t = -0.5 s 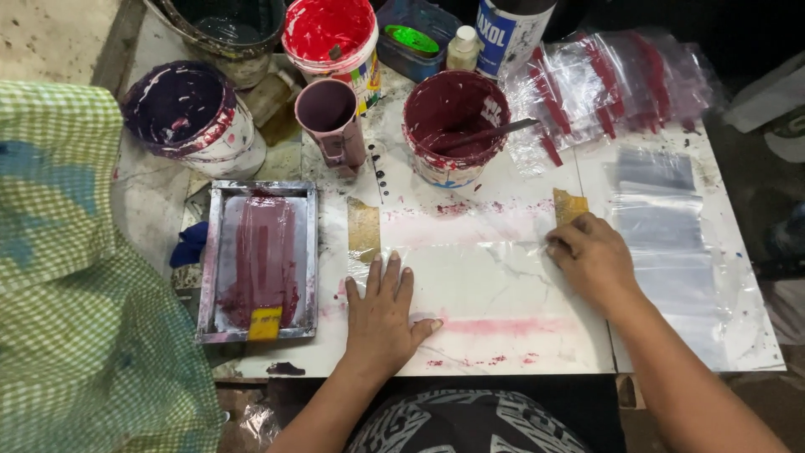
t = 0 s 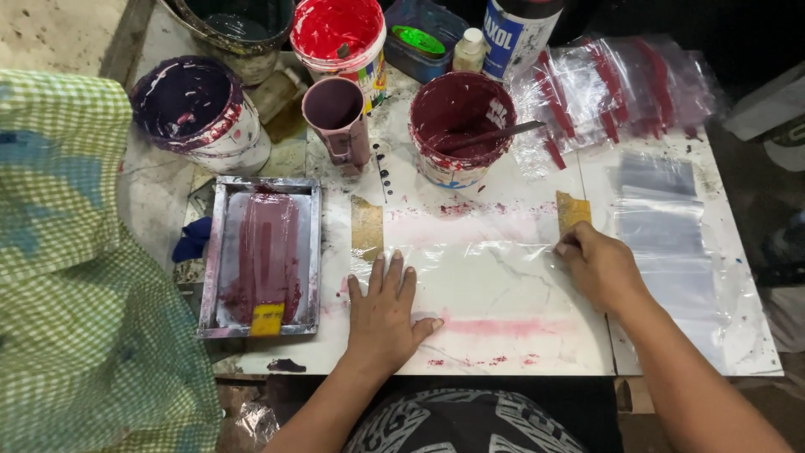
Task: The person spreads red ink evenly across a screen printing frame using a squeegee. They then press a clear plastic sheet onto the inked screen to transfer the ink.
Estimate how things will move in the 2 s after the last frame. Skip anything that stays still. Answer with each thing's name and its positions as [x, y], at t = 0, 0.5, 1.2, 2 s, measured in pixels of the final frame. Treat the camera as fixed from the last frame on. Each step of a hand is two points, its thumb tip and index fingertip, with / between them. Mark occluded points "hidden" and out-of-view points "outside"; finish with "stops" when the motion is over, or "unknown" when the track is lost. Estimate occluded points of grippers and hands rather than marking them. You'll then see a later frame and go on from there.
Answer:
right hand: [564, 245]/[565, 251] [568, 247]/[565, 236] [538, 296]/[545, 262] [542, 325]/[551, 292]

